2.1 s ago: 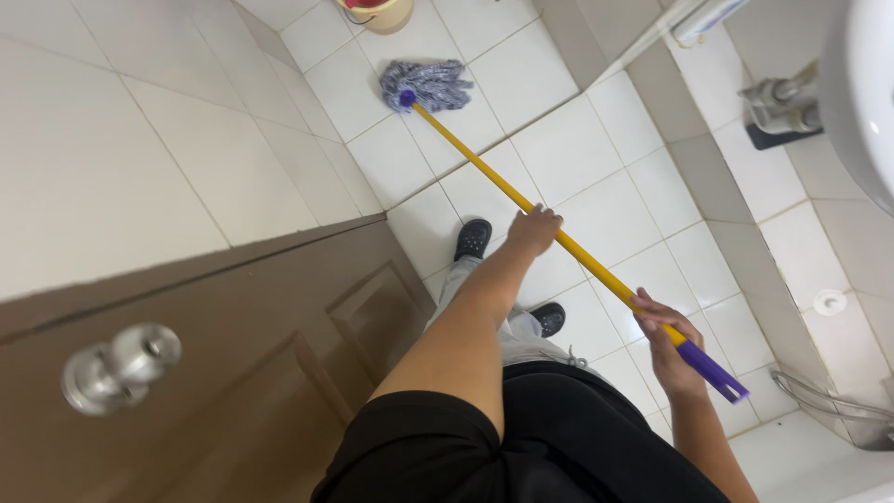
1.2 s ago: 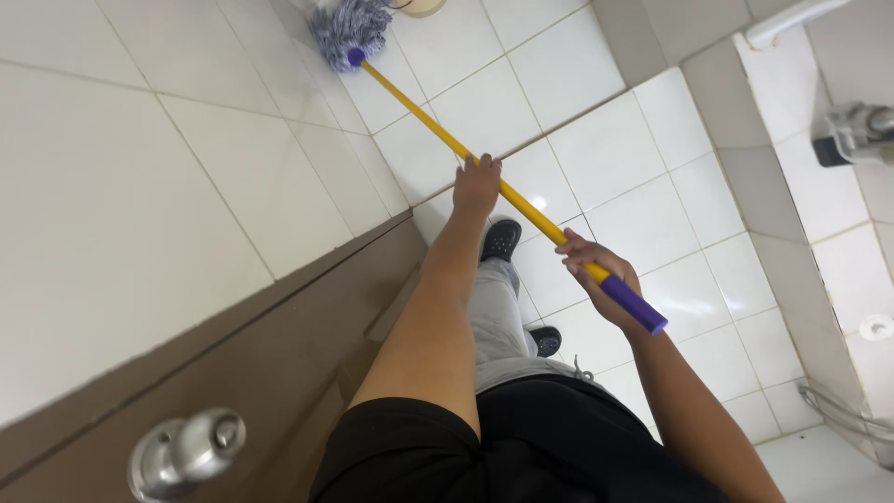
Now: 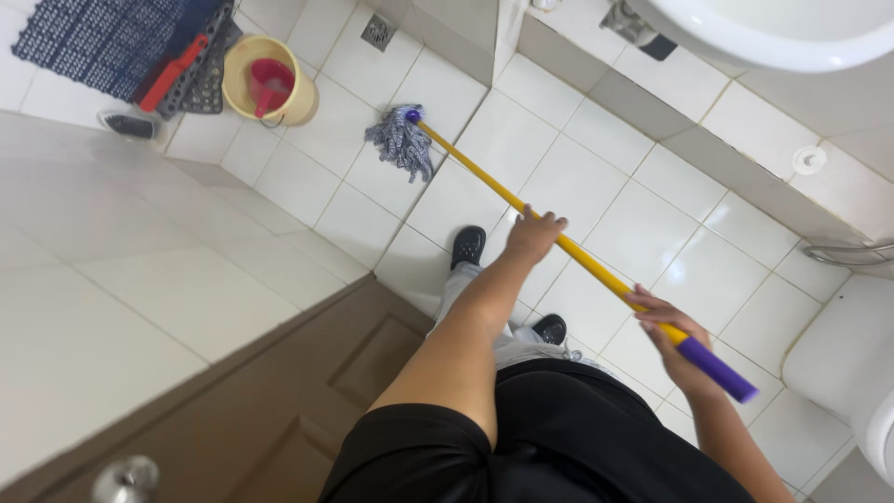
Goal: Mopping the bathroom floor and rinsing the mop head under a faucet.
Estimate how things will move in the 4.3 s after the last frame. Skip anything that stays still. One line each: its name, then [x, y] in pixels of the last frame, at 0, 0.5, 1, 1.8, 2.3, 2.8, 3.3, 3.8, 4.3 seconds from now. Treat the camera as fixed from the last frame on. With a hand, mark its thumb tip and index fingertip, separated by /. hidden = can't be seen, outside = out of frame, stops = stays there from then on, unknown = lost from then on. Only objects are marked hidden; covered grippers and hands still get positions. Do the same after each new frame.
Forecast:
mop with yellow handle and blue-white head: [499, 189] [403, 99] [501, 156] [537, 140] [416, 67] [439, 81] [414, 85] [413, 101] [439, 112]
left hand: [550, 233]/[562, 221] [459, 157]/[457, 131] [562, 199]/[569, 186] [602, 209]/[613, 196] [491, 110]/[494, 96] [538, 122]/[541, 100] [479, 107]/[456, 117] [382, 79]/[392, 93] [395, 49]/[403, 70]
right hand: [642, 321]/[636, 321] [501, 192]/[500, 190] [647, 272]/[645, 269] [677, 287]/[673, 285] [548, 146]/[544, 143] [555, 131]/[562, 128] [591, 179]/[601, 174] [620, 285]/[627, 270] [455, 147]/[467, 134]

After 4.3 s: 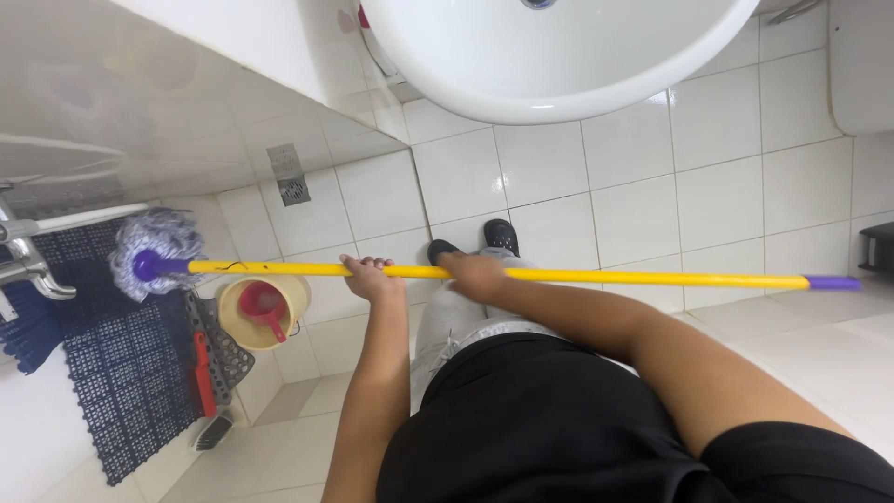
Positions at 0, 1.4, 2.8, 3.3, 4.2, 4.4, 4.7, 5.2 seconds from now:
mop with yellow handle and blue-white head: [412, 271] [268, 291] [220, 299] [225, 292] [205, 301] [219, 296] [220, 297] [236, 293]
left hand: [339, 260]/[358, 266] [163, 302]/[206, 284] [146, 294]/[183, 276] [165, 293]/[197, 279] [146, 291]/[112, 271] [162, 283]/[129, 258] [151, 276]/[136, 257] [163, 265]/[162, 258]
right hand: [450, 287]/[447, 267] [334, 288]/[335, 267] [128, 252]/[156, 232] [154, 281]/[162, 255] [114, 297]/[103, 251] [139, 294]/[137, 264] [137, 285]/[138, 264] [150, 279]/[127, 238]

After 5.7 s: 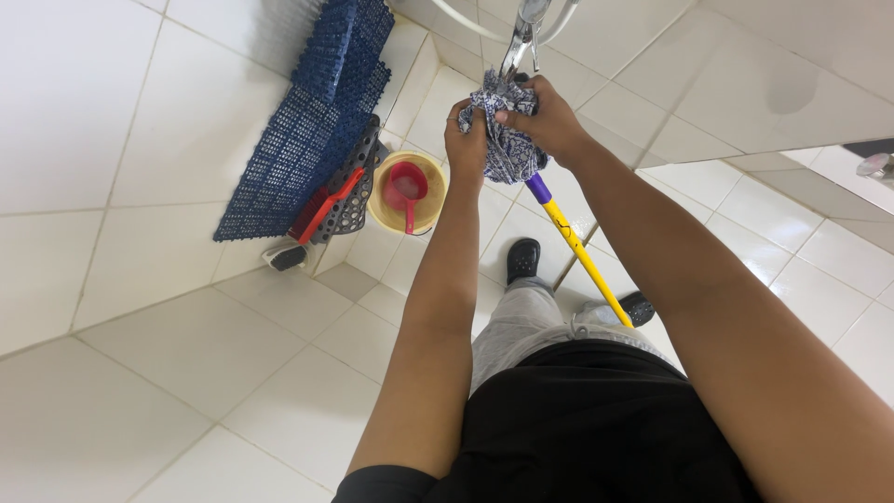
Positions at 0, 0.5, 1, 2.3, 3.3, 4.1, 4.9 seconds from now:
mop with yellow handle and blue-white head: [539, 190] [542, 189] [541, 196] [534, 189] [540, 191] [520, 162] [524, 181]
left hand: [478, 108]/[474, 100] [481, 109]/[474, 90] [504, 109]/[473, 84] [490, 106]/[484, 106] [503, 97]/[490, 94] [466, 88]/[463, 84] [452, 116]/[455, 113]
right hand: [495, 118]/[516, 93] [533, 96]/[551, 94] [535, 101]/[545, 92] [516, 111]/[536, 85] [509, 134]/[540, 93] [485, 132]/[493, 43] [523, 101]/[524, 95]

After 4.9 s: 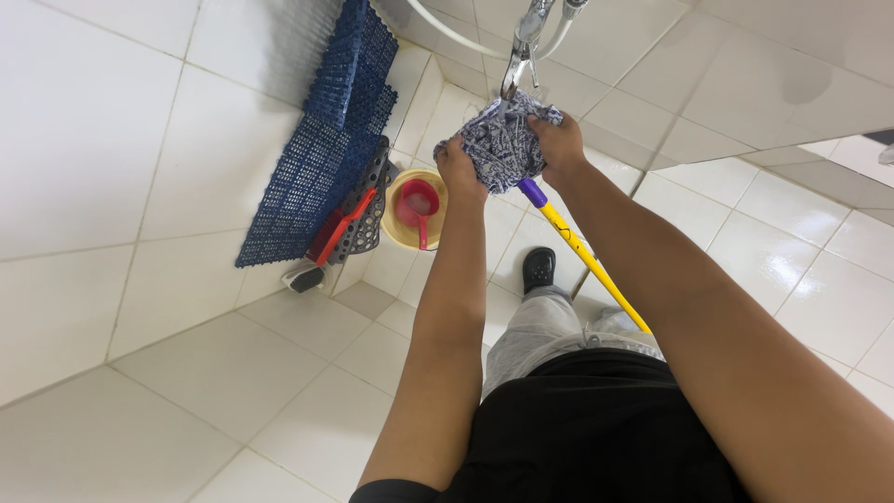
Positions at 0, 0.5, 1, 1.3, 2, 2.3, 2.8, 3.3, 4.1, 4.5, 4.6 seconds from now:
left hand: [457, 135]/[460, 132] [513, 134]/[502, 134] [471, 120]/[483, 121] [464, 114]/[473, 122] [531, 110]/[515, 112] [511, 92]/[500, 99] [508, 116]/[479, 105] [519, 119]/[494, 115] [513, 122]/[498, 109] [521, 134]/[513, 124] [525, 138]/[520, 131]
right hand: [526, 116]/[527, 110] [525, 134]/[526, 119] [540, 116]/[546, 127] [559, 110]/[561, 119] [527, 144]/[526, 107] [523, 114]/[540, 72] [501, 126]/[510, 99] [549, 77]/[564, 60] [510, 56]/[522, 59] [544, 109]/[567, 115] [539, 102]/[545, 106]

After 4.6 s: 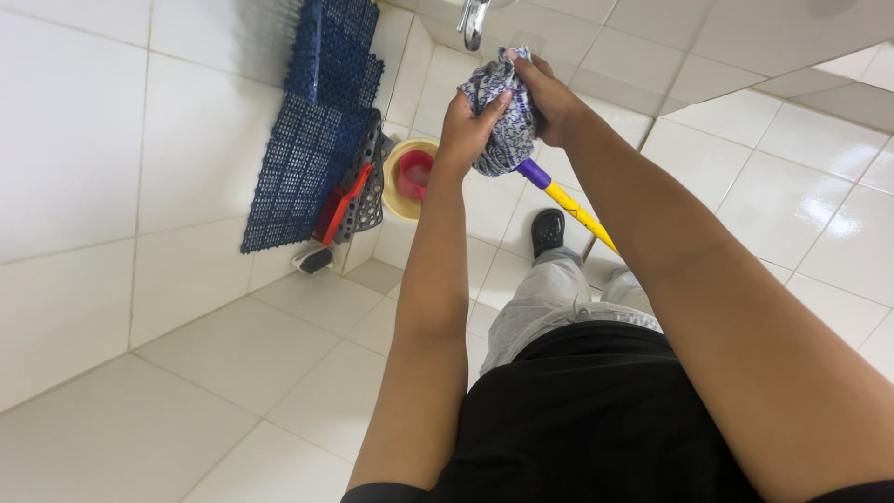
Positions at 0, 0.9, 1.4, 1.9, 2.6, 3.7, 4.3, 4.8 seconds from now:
mop with yellow handle and blue-white head: [525, 166] [518, 169] [521, 167] [524, 171] [533, 170] [534, 169] [531, 168] [543, 159]
left hand: [507, 92]/[503, 86] [482, 95]/[470, 110] [502, 129]/[455, 122] [536, 137]/[465, 61] [523, 111]/[489, 80] [518, 106]/[490, 75] [509, 108]/[491, 86] [538, 84]/[499, 61]
right hand: [517, 50]/[529, 55] [511, 59]/[515, 64] [521, 58]/[526, 65] [505, 59]/[502, 66] [494, 66]/[503, 61] [499, 63]/[496, 78] [517, 62]/[507, 66] [557, 41]/[502, 65]

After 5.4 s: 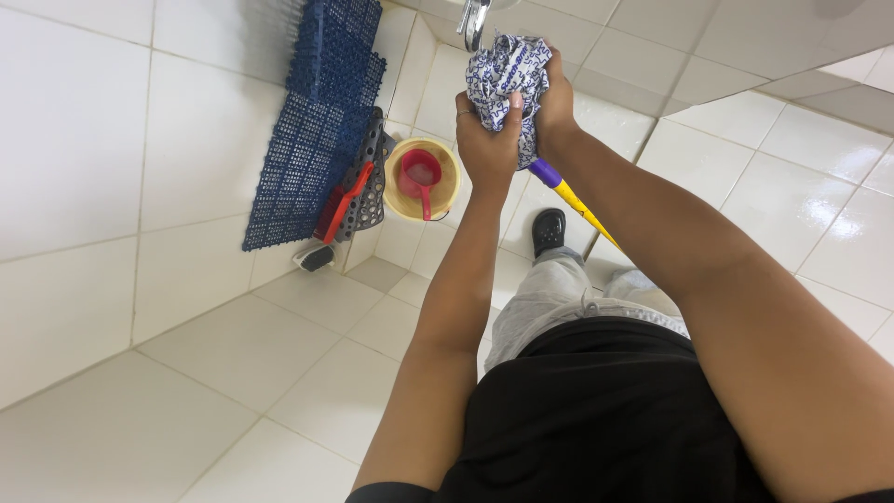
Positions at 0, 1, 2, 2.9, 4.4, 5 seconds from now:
mop with yellow handle and blue-white head: [532, 161] [535, 160] [527, 167] [503, 138] [521, 154] [519, 150]
left hand: [522, 95]/[490, 92] [520, 105]/[476, 63] [497, 86]/[486, 90] [485, 85]/[488, 80] [486, 104]/[484, 92] [478, 98]/[483, 88]
right hand: [551, 42]/[511, 54] [550, 42]/[515, 50] [526, 57]/[508, 73] [488, 73]/[497, 69] [523, 85]/[492, 94] [529, 84]/[501, 88]

